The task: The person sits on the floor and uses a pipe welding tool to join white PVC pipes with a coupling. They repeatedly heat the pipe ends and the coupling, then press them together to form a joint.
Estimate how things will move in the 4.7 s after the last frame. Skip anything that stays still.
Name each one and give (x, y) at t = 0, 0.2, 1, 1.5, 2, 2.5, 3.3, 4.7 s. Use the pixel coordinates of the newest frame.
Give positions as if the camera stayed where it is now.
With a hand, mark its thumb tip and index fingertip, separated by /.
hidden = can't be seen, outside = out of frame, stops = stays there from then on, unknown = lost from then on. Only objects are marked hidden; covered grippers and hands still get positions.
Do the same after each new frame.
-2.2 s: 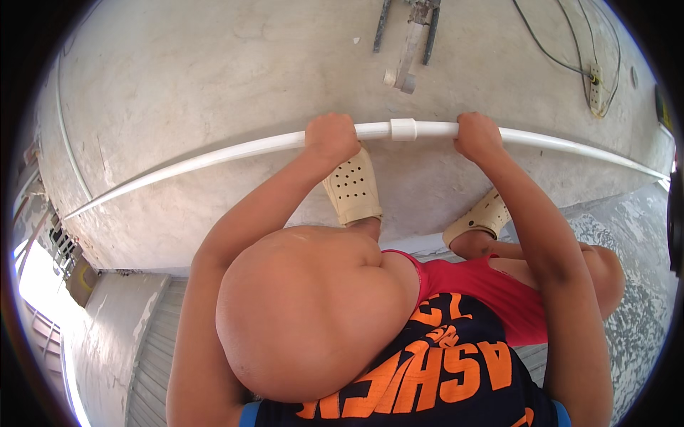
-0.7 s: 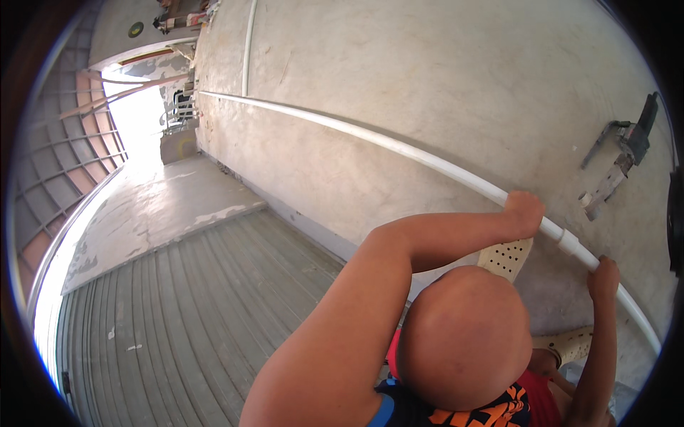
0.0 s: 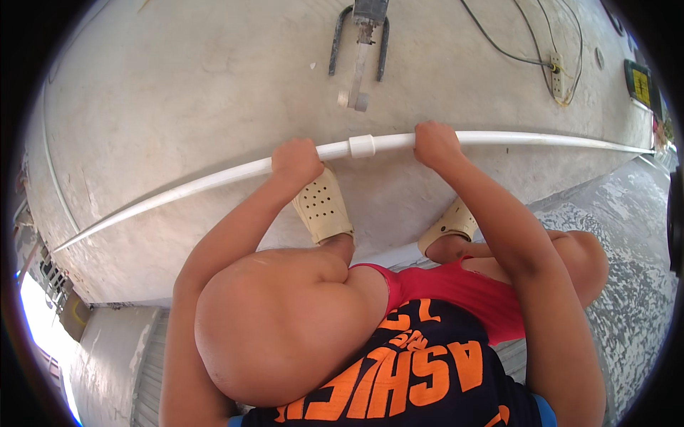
left hand: (314, 164)/(307, 160) (313, 165)/(306, 160) (309, 168)/(305, 165) (310, 170)/(305, 166) (309, 170)/(303, 165) (310, 169)/(305, 165) (313, 165)/(305, 156) (338, 167)/(306, 159)
right hand: (425, 144)/(423, 143) (425, 144)/(423, 144) (428, 145)/(424, 145) (428, 147)/(425, 148) (427, 146)/(424, 147) (427, 147)/(425, 147) (424, 143)/(423, 142) (400, 157)/(418, 138)

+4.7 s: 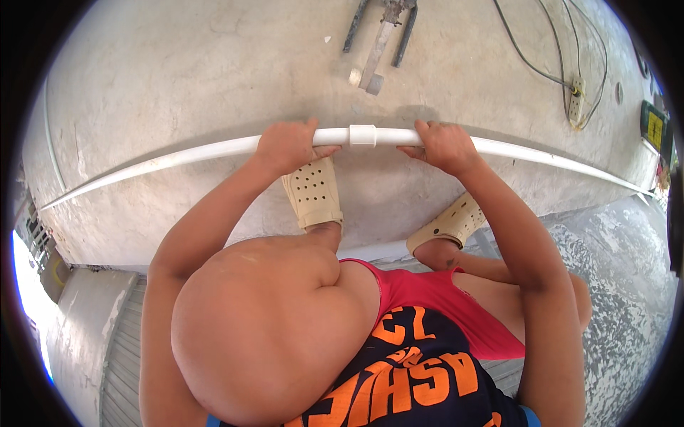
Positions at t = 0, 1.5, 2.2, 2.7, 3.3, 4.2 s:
long white pipe with coupling: (362, 136) (358, 130) (361, 129) (358, 131) (349, 127) (355, 121)
left hand: (336, 151)/(304, 137) (317, 142)/(310, 124) (324, 140)/(317, 123) (323, 141)/(315, 125) (307, 141)/(300, 125) (318, 130)/(309, 117)
right hand: (403, 151)/(425, 135) (508, 207)/(521, 198) (411, 136)/(417, 126) (402, 136)/(409, 123) (387, 134)/(395, 123) (640, 258)/(642, 253)

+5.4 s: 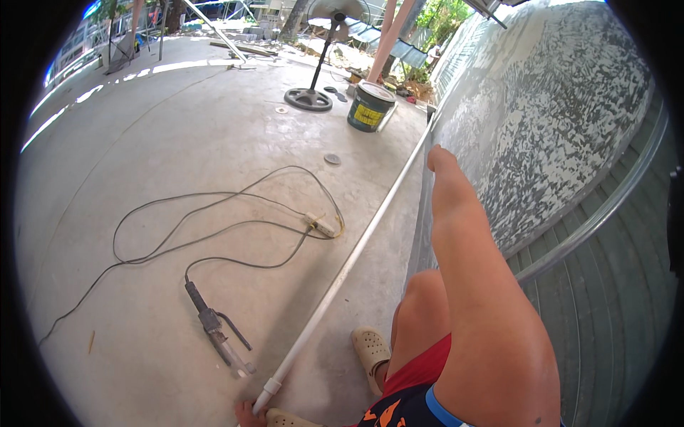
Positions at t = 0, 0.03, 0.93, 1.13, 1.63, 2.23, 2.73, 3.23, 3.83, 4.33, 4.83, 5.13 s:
long white pipe with coupling: (273, 386) (273, 386) (273, 383) (273, 383) (272, 383) (272, 383) (271, 383) (270, 386) (263, 383) (247, 389) (235, 403) (211, 393)
right hand: (437, 162)/(440, 147) (437, 162)/(439, 148) (430, 166)/(428, 162) (428, 169)/(426, 166) (424, 171)/(422, 171) (421, 170)/(420, 166) (404, 182)/(407, 179) (355, 243)/(368, 250) (359, 232)/(356, 236) (366, 205)/(365, 208) (372, 187)/(372, 188) (359, 139)/(358, 142)

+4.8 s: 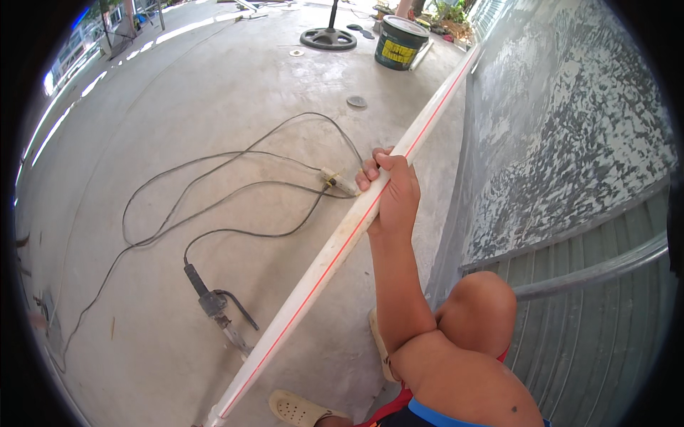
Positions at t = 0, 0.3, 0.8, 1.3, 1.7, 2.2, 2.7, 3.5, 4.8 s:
long white pipe with coupling: (217, 416) (188, 415) (191, 404) (286, 380) (275, 362) (277, 365) (280, 368) (287, 368) (269, 353)
left hand: (215, 426)/outside outside (197, 420)/(181, 419) (272, 408)/(261, 403) (266, 393)/(254, 388) (272, 389)/(260, 381) (276, 388)/(266, 380) (289, 384)/(276, 374) (229, 414)/(224, 409)
right hand: (385, 155)/(386, 155) (343, 85)/(346, 89) (311, 100)/(316, 101) (381, 193)/(383, 197) (340, 251)/(342, 233) (334, 295)/(320, 288) (329, 309)/(314, 304) (320, 336)/(311, 328) (358, 285)/(365, 274)

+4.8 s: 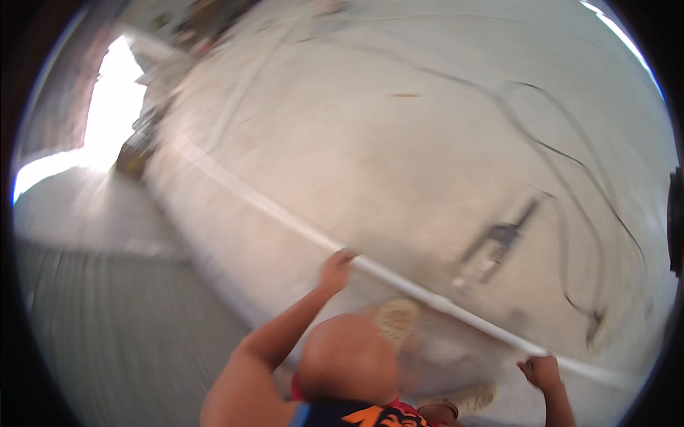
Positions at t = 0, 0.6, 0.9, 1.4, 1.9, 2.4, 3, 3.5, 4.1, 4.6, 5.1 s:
long white pipe with coupling: (440, 303) (427, 321) (428, 319) (428, 308) (421, 308) (418, 310) (416, 321) (415, 322) (419, 308) stops
left hand: (348, 266)/(352, 258) (359, 262)/(363, 258) (368, 278)/(373, 277) (367, 281)/(368, 279) (391, 304)/(396, 292) (400, 313)/(400, 299) (396, 329)/(391, 317) (394, 329)/(391, 318) (397, 309)/(400, 296) (383, 294)/(393, 289) (292, 289)/(310, 291)
right hand: (515, 368)/(523, 370) (529, 350)/(528, 350) (535, 348)/(531, 347) (542, 357)/(540, 350) (467, 338)/(475, 323) (459, 334)/(468, 322) (459, 345)/(462, 340) (458, 347)/(461, 342) (459, 331)/(465, 321) (474, 331)/(481, 319) (516, 379)/(517, 377)

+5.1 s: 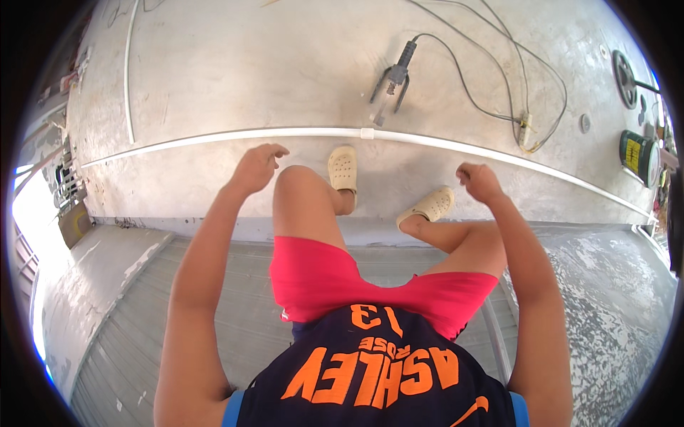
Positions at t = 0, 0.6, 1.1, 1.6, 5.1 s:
left hand: (271, 156)/(283, 152) (265, 307)/(268, 294) (219, 301)/(207, 277) (235, 314)/(242, 306) (334, 164)/(333, 151)
right hand: (460, 176)/(462, 175) (469, 285)/(474, 283) (196, 338)/(212, 323) (466, 270)/(471, 267) (422, 166)/(429, 160)

